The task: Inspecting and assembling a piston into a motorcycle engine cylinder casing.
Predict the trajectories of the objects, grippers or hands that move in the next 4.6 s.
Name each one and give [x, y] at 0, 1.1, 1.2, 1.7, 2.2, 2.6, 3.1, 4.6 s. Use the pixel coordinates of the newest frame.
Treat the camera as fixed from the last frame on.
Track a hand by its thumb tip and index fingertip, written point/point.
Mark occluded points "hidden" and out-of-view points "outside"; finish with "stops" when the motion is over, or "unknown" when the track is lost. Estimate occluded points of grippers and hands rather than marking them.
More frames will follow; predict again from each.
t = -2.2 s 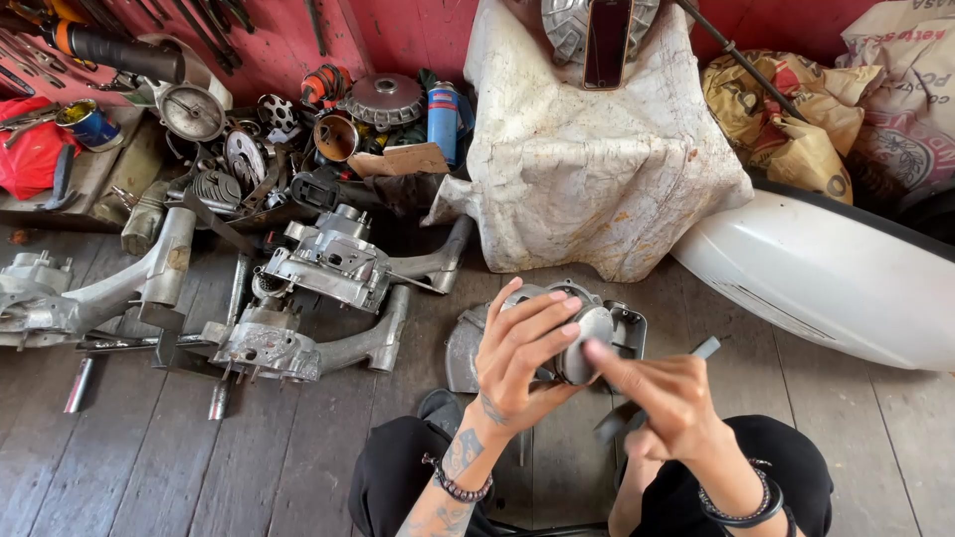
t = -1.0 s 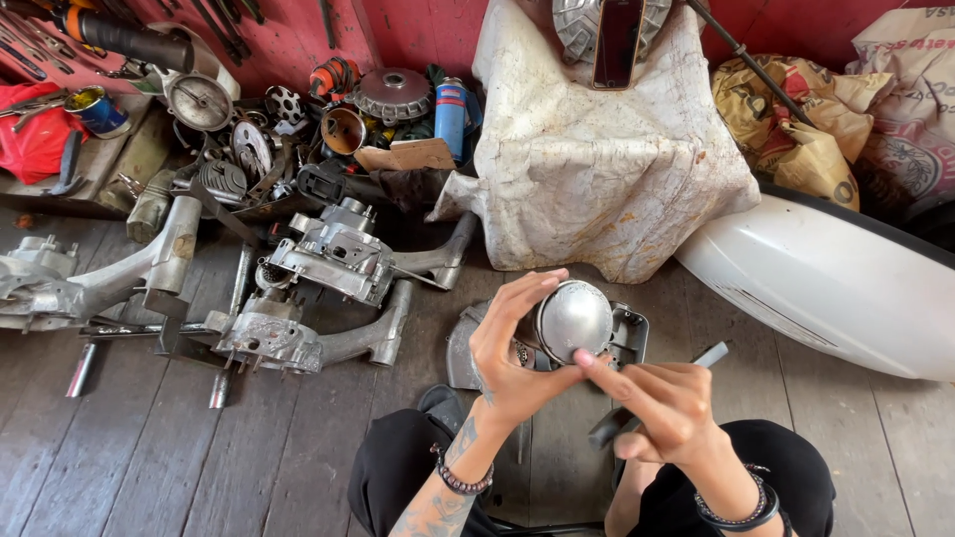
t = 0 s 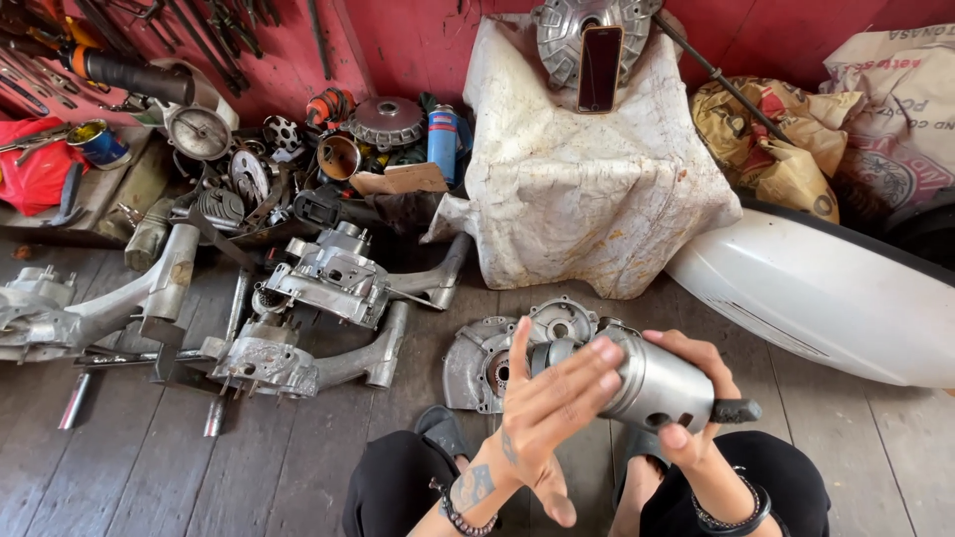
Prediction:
silver metal piston: [657, 388] [644, 416] [644, 415] [652, 407] [643, 404] [657, 403] [690, 372] [645, 362]
dark gray sandpaper strip: [727, 410] [727, 432] [727, 430] [738, 425] [727, 433] [744, 423] [774, 408] [655, 393]
left hand: [565, 525]/[619, 378] [550, 511]/[595, 388] [551, 520]/[595, 394] [560, 488]/[602, 352] [561, 507]/[607, 369] [566, 502]/[608, 358] [585, 527]/[625, 378] [626, 398]/[619, 405]
right hand: [671, 431]/[664, 344] [682, 455]/[659, 376] [684, 457]/[661, 377] [694, 446]/[659, 360] [677, 444]/[663, 368] [701, 439]/[659, 354] [745, 414]/[701, 334] [705, 338]/[634, 328]

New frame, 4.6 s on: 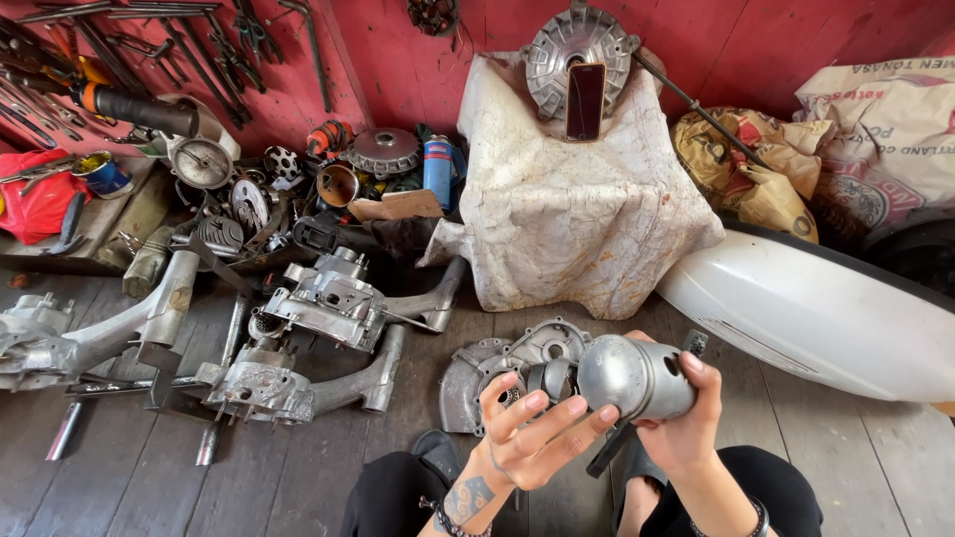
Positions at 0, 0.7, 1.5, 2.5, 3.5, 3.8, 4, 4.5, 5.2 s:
silver metal piston: [634, 379] [644, 389] [570, 395] [580, 378] [551, 361] [561, 360] [545, 333] [545, 336] [531, 344]
dark gray sandpaper strip: [645, 409] [634, 450] [652, 355] [662, 359] [624, 365] [629, 311] [623, 301] [610, 327] [618, 336]
left hand: [615, 412]/[609, 418] [595, 402]/[592, 379] [586, 403]/[559, 364] [578, 374]/[594, 357] [564, 371]/[551, 334] [592, 391]/[560, 321] [547, 339]/[549, 292] [570, 373]/[555, 302] [563, 389]/[543, 307]
right hand: [689, 354]/[623, 346] [688, 351]/[651, 360] [667, 360]/[654, 354] [624, 381]/[625, 360] [573, 386]/[576, 373] [587, 317]/[586, 312] [592, 302]/[584, 288] [605, 333]/[600, 322] [598, 382]/[593, 353]

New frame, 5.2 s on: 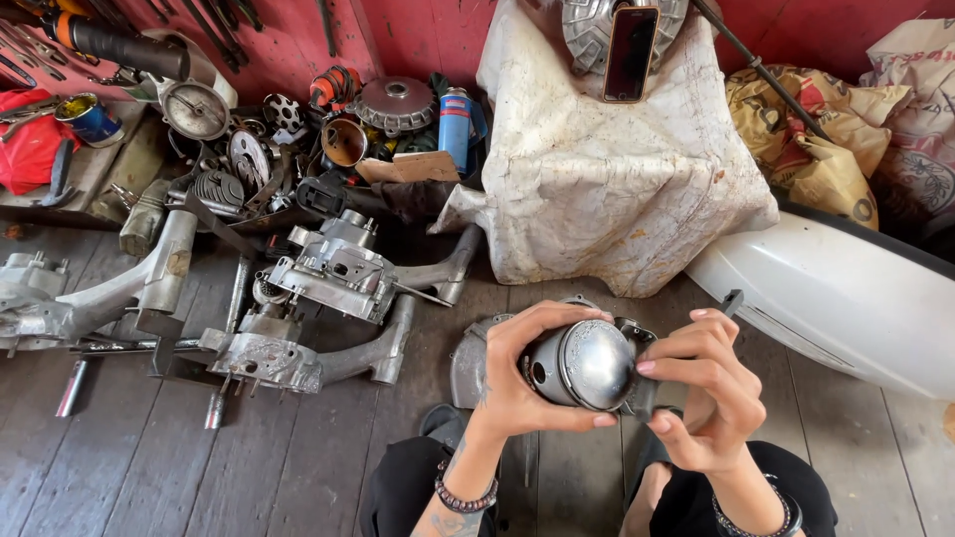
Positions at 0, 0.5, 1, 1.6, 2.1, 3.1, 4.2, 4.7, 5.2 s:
silver metal piston: [579, 365] [579, 360] [574, 360] [596, 365] [594, 358] [585, 352] [599, 372] [586, 354] [593, 372]
dark gray sandpaper strip: [683, 358] [688, 356] [690, 340] [678, 327] [688, 340] [673, 344] [691, 331] [681, 343] [682, 337]
left hand: [619, 424]/[595, 321] [620, 416]/[592, 313] [611, 411]/[582, 313] [637, 385]/[625, 327] [637, 388]/[620, 320] [615, 379]/[609, 314] [642, 405]/[635, 341] [624, 389]/[604, 321] [639, 423]/[619, 336]
right hand: [659, 416]/[648, 372] [644, 413]/[638, 373] [641, 387]/[640, 357] [652, 332]/[648, 320] [638, 377]/[634, 349] [621, 393]/[622, 356] [647, 363]/[650, 332] [632, 397]/[631, 367] [637, 381]/[638, 343]

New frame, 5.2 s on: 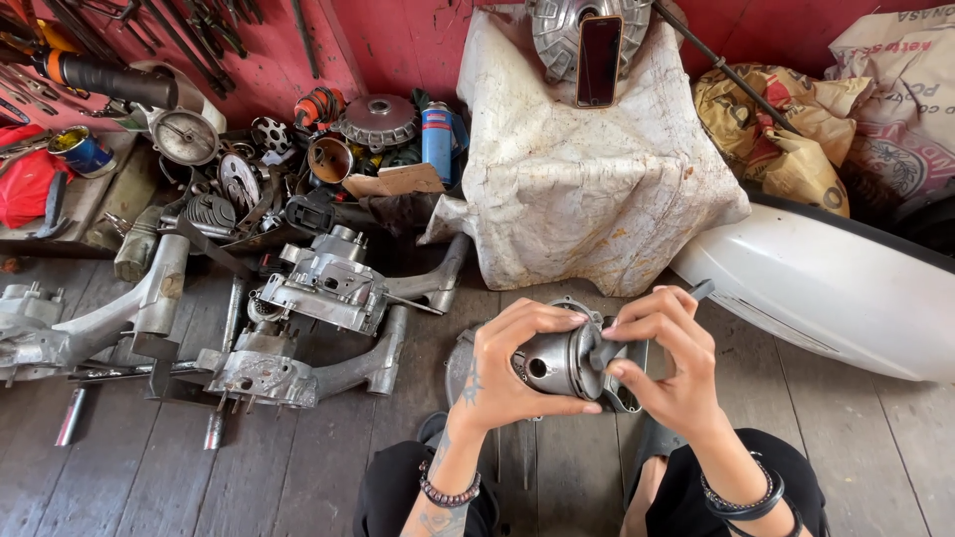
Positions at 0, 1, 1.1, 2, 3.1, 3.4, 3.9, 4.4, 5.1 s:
silver metal piston: [560, 362] [566, 381] [562, 377] [560, 370] [552, 365] [557, 365] [565, 354] [572, 384] [551, 369]
dark gray sandpaper strip: [645, 325] [632, 333] [633, 333] [637, 340] [636, 342] [636, 338] [620, 324] [615, 331] [622, 333]
left hand: [605, 408]/[582, 328] [599, 435]/[587, 343] [592, 427]/[579, 342] [589, 418]/[578, 335] [589, 412]/[572, 333] [593, 405]/[576, 329] [563, 354]/[571, 312] [584, 384]/[588, 311] [532, 336]/[577, 298]
right hand: [604, 370]/[607, 335] [618, 357]/[610, 337] [621, 357]/[613, 339] [610, 374]/[607, 351] [605, 389]/[598, 354] [606, 378]/[601, 345] [590, 404]/[590, 303] [594, 407]/[584, 339] [606, 384]/[590, 306]

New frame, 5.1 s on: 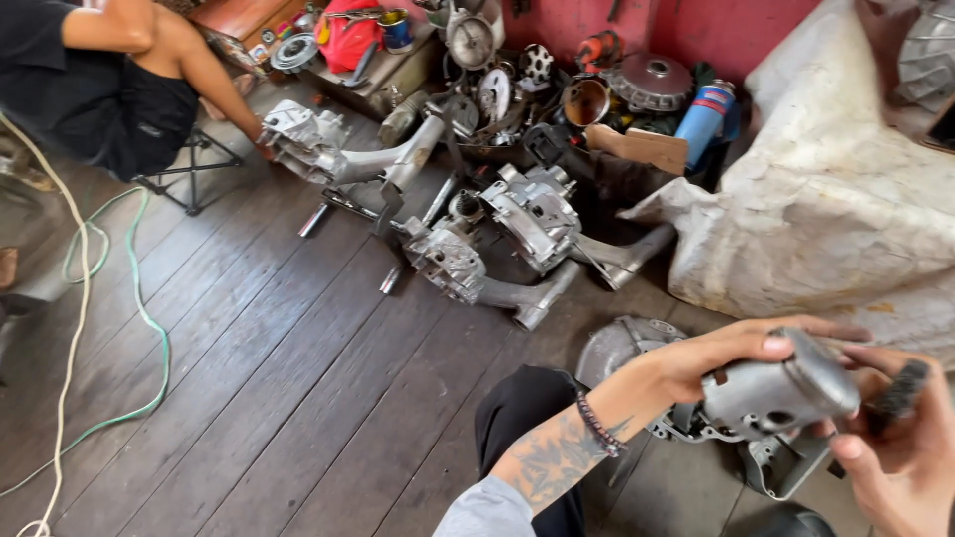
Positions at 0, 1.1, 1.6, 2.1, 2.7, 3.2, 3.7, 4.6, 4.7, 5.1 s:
silver metal piston: [776, 388] [785, 449] [785, 437] [791, 454] [804, 474] [840, 488] [810, 497] [845, 488] [850, 489] [856, 490]
dark gray sandpaper strip: [892, 400] [930, 459] [932, 463] [946, 472] outside outside outside outside outside outside
left hand: [788, 344]/[862, 336] [823, 411]/[873, 395] [810, 406]/[889, 388] [824, 437]/[878, 403] [829, 456]/[892, 436] [837, 510]/[906, 469] outside/[901, 473] [859, 516]/[900, 488] [864, 487]/[908, 490] [884, 527]/[919, 480]
right hand: [840, 437]/[857, 354] [835, 495]/[826, 399] [852, 486]/[833, 381] [857, 524]/[822, 398] [881, 524]/[838, 427] outside/[884, 514] outside/[867, 534] outside/[889, 465] outside/[885, 464] outside/[897, 462]

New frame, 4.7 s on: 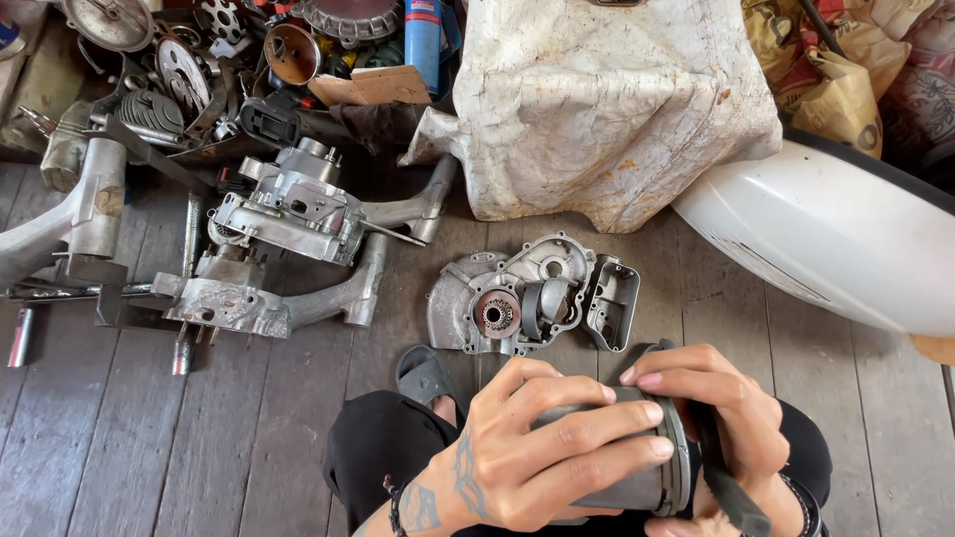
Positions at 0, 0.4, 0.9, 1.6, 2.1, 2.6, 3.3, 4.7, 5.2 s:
silver metal piston: [624, 455] [628, 454] [627, 451] [621, 423] [613, 403] [617, 405] [565, 308] [573, 339] [571, 332]
dark gray sandpaper strip: [712, 455] [722, 458] [732, 459] [721, 445] [734, 416] [746, 424] [692, 334] [650, 339] [650, 340]
left hand: [626, 478]/[664, 438] [654, 510]/[668, 428] [671, 497]/[670, 436] [653, 472]/[658, 412] [653, 434]/[641, 385] [653, 420]/[639, 379] [529, 276]/[600, 271] [585, 316]/[596, 299] [590, 315]/[598, 295]
right hand: [662, 528]/[649, 384] [653, 526]/[655, 381] [650, 520]/[658, 392] [668, 471]/[640, 369] [686, 452]/[630, 348] [670, 453]/[628, 341] [710, 387]/[665, 248] [622, 339]/[633, 324] [622, 340]/[633, 325]

